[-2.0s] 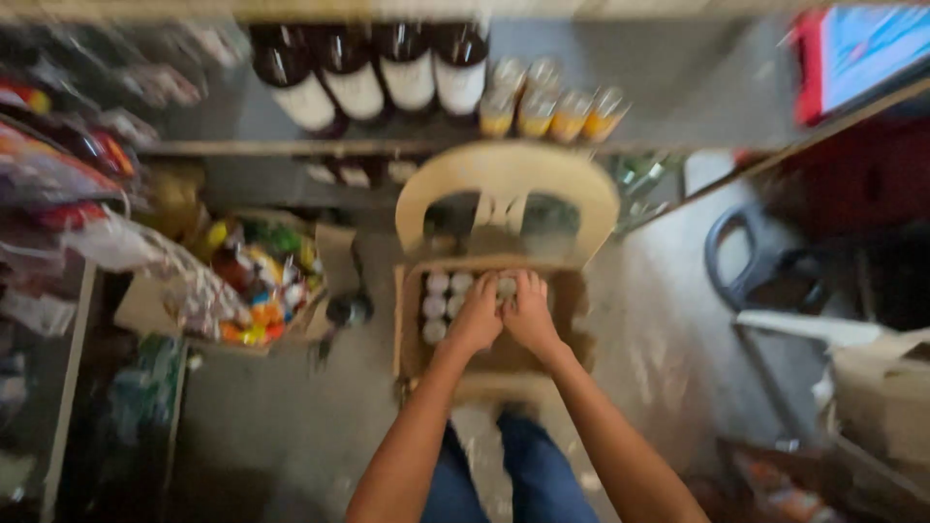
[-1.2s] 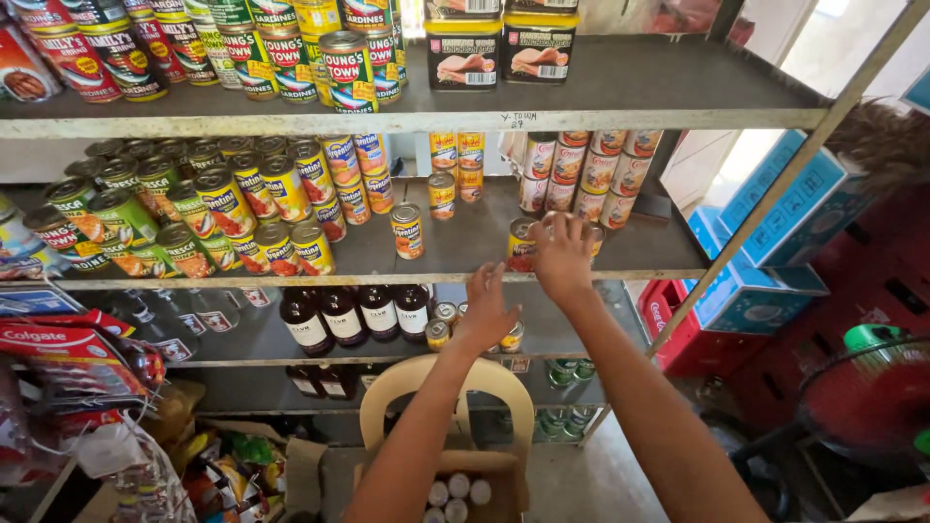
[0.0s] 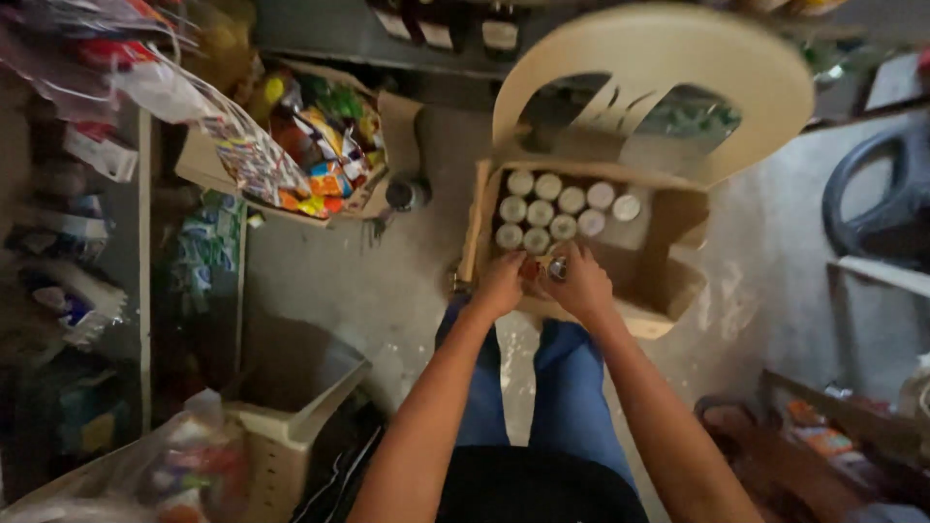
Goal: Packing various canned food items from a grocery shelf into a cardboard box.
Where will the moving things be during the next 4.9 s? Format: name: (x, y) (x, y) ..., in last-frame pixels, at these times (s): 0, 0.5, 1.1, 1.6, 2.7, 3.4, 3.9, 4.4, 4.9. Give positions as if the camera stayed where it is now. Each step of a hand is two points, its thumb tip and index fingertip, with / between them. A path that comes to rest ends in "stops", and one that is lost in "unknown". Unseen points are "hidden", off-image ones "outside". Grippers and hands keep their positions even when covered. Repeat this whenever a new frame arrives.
small yellow can: (548, 269) (508, 250) (499, 269) stops
small yellow can: outside outside outside outside outside (584, 249) (573, 248) (533, 251) hidden
left hand: (525, 280)/(527, 253) (525, 289)/(519, 256) (557, 272)/(558, 231) outside outside (534, 268)/(533, 248) (532, 280)/(523, 271) (529, 276)/(521, 256) (534, 280)/(534, 257)
right hand: (537, 273)/(557, 250) (519, 268)/(513, 244) (562, 263)/(562, 223) outside outside (574, 262)/(610, 221) (560, 256)/(600, 232) (534, 265)/(539, 252) (536, 276)/(529, 259)

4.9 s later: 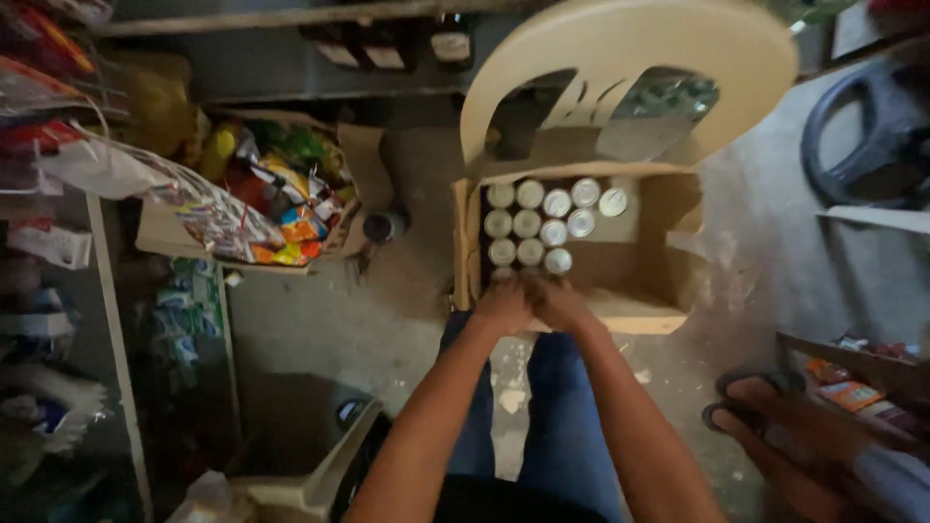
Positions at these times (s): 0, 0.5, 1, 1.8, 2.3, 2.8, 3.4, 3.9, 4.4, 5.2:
small yellow can: hidden hidden hidden (797, 211) (597, 356) (552, 337) (540, 340) stops
left hand: (529, 306)/(526, 281) (750, 186)/(766, 104) outside (694, 153)/(711, 157) (536, 371)/(542, 356) (531, 371)/(517, 330) (526, 374)/(519, 351) (544, 309)/(548, 291) unknown
right hand: (531, 302)/(521, 285) (799, 175)/(817, 94) unknown

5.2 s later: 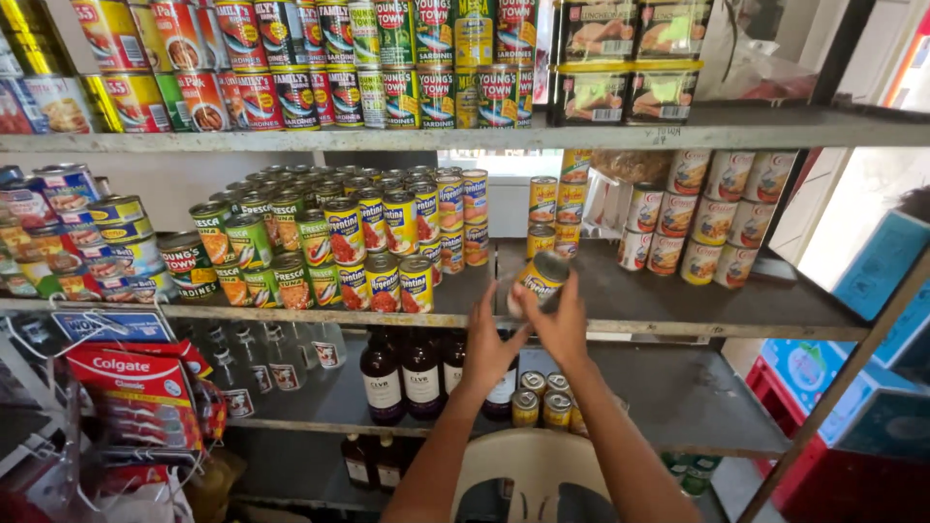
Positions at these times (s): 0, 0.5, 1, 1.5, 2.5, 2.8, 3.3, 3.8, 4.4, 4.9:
orange Argentina can: (539, 283) (542, 450) outside outside hidden hidden hidden hidden hidden hidden
Young's Town sardine can: (496, 97) (496, 97) (496, 97) (496, 97) (496, 97) (496, 97) (496, 97) (512, 121) (533, 214) outside
left hand: (526, 331)/(491, 285) (550, 483)/(524, 429) outside outside outside (525, 399)/(514, 353) (522, 194)/(513, 140) (539, 159)/(488, 125) (544, 248)/(500, 207) outside/(538, 518)
right hand: (518, 297)/(552, 269) (541, 451)/(557, 418) outside outside outside (531, 386)/(526, 352) (550, 182)/(562, 132) (557, 205)/(546, 160) (583, 227)/(574, 199) outside/(556, 507)

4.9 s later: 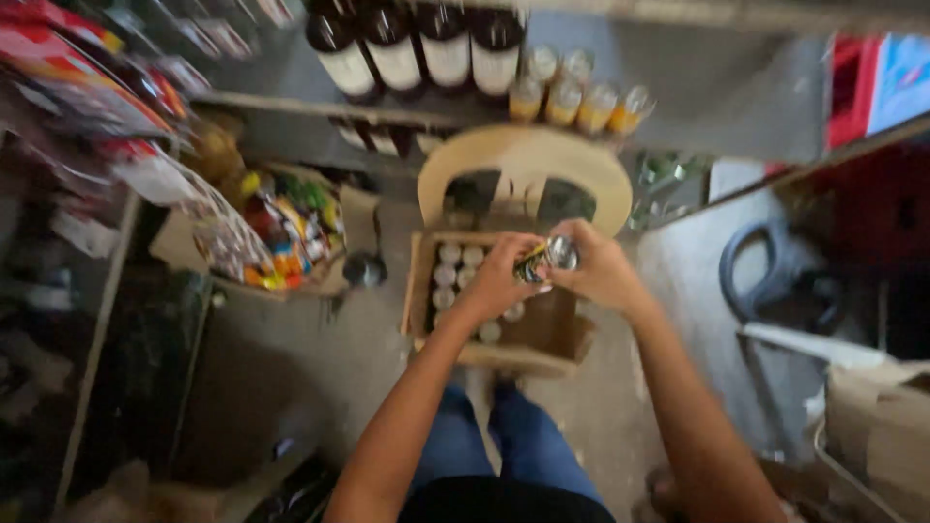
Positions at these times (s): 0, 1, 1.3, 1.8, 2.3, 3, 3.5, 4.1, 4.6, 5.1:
Young's Town sardine can: (546, 259) (523, 311) (526, 327) (526, 327) hidden hidden hidden hidden hidden hidden
left hand: (544, 284)/(534, 239) (508, 322)/(503, 301) (510, 319)/(506, 299) (535, 182)/(538, 138) unknown
right hand: (543, 268)/(556, 234) (528, 313)/(530, 303) (531, 312)/(534, 293) (548, 182)/(551, 143) unknown

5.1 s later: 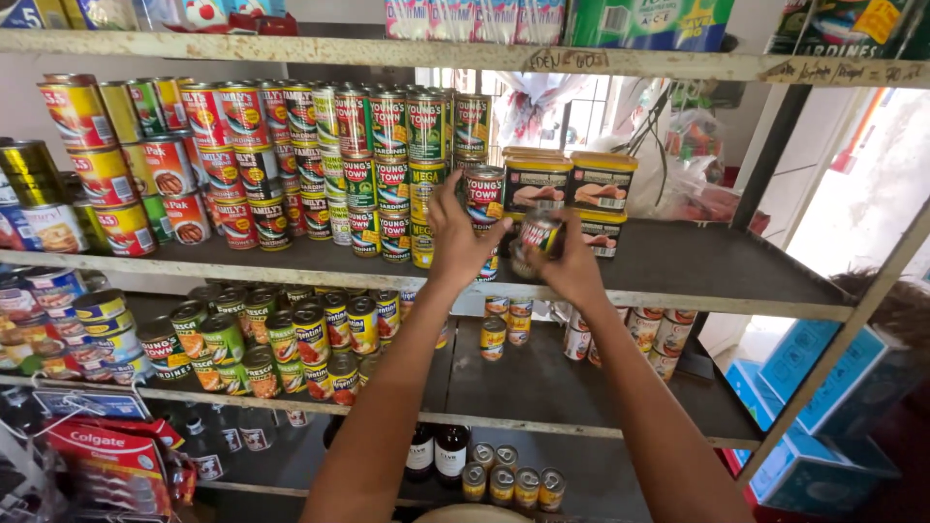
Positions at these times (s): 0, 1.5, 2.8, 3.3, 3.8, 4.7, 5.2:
Young's Town sardine can: (484, 196) (487, 246) (531, 254) stops
Young's Town sardine can: (539, 237) (561, 249) (608, 262) stops
Young's Town sardine can: (488, 264) (522, 253) hidden (570, 257) stops
Young's Town sardine can: (426, 126) (426, 126) (426, 126) (417, 116) (460, 235) (480, 259) (479, 260)
yellow-green Mega sardine can: (426, 190) (426, 190) (426, 190) (426, 190) (419, 182) (453, 220) (449, 250)
yellow-green Mega sardine can: (424, 244) (424, 244) hidden (393, 238) (367, 231) (367, 231) (393, 226)
left hand: (507, 228)/(460, 176) (521, 279)/(469, 244) (460, 245)/(441, 217) (426, 242)/(404, 198) (420, 202)/(405, 151) (463, 230)/(440, 197) (456, 264)/(422, 218)
right hand: (527, 250)/(553, 210) (546, 269)/(565, 218) (496, 187)/(513, 149) (402, 128)/(444, 97) (457, 256)/(476, 206) (486, 278)/(473, 227) (465, 254)/(467, 221)

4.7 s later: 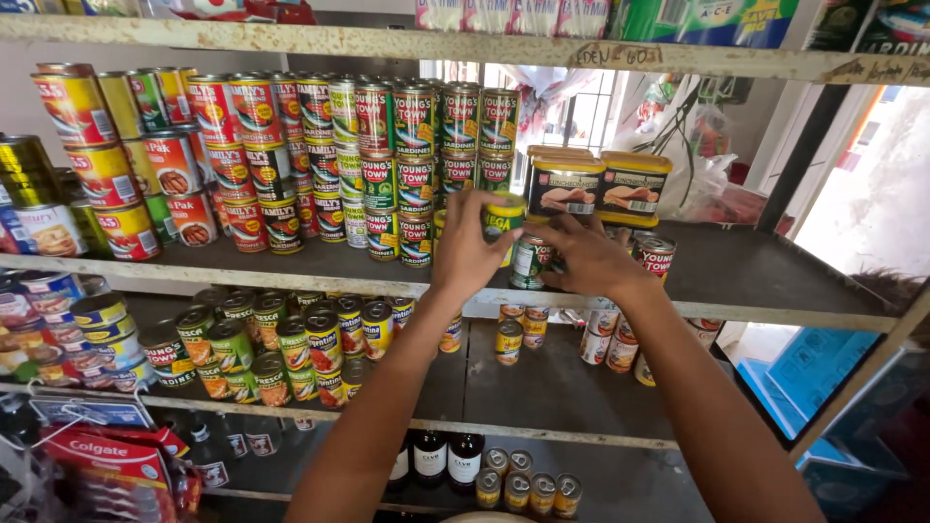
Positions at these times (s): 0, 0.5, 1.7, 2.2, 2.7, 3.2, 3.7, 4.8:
yellow-green Mega sardine can: (501, 221) (492, 251) (493, 242) stops
yellow-green Mega sardine can: (442, 230) (452, 230) (457, 257) (457, 257) (457, 257) (457, 257) (457, 257) hidden
Young's Town sardine can: (414, 121) (414, 121) (414, 121) (419, 120) (412, 174) (413, 222) (426, 169) (419, 247)
Young's Town sardine can: (416, 183) (416, 183) (416, 183) (393, 205) (368, 228) (379, 245) (383, 237) (387, 243)
left hand: (517, 232)/(494, 198) (504, 267)/(469, 219) (476, 271)/(425, 236) (445, 251)/(411, 229) (349, 227)/(342, 210) (367, 245)/(348, 210) (376, 255)/(343, 211) (387, 260)/(355, 214)
right hand: (538, 283)/(523, 228) (515, 258)/(516, 221) (453, 187)/(464, 162) (392, 142)/(433, 112) (363, 204)/(403, 127) (367, 242)/(384, 190) (382, 181)/(415, 149) (377, 254)/(382, 211)

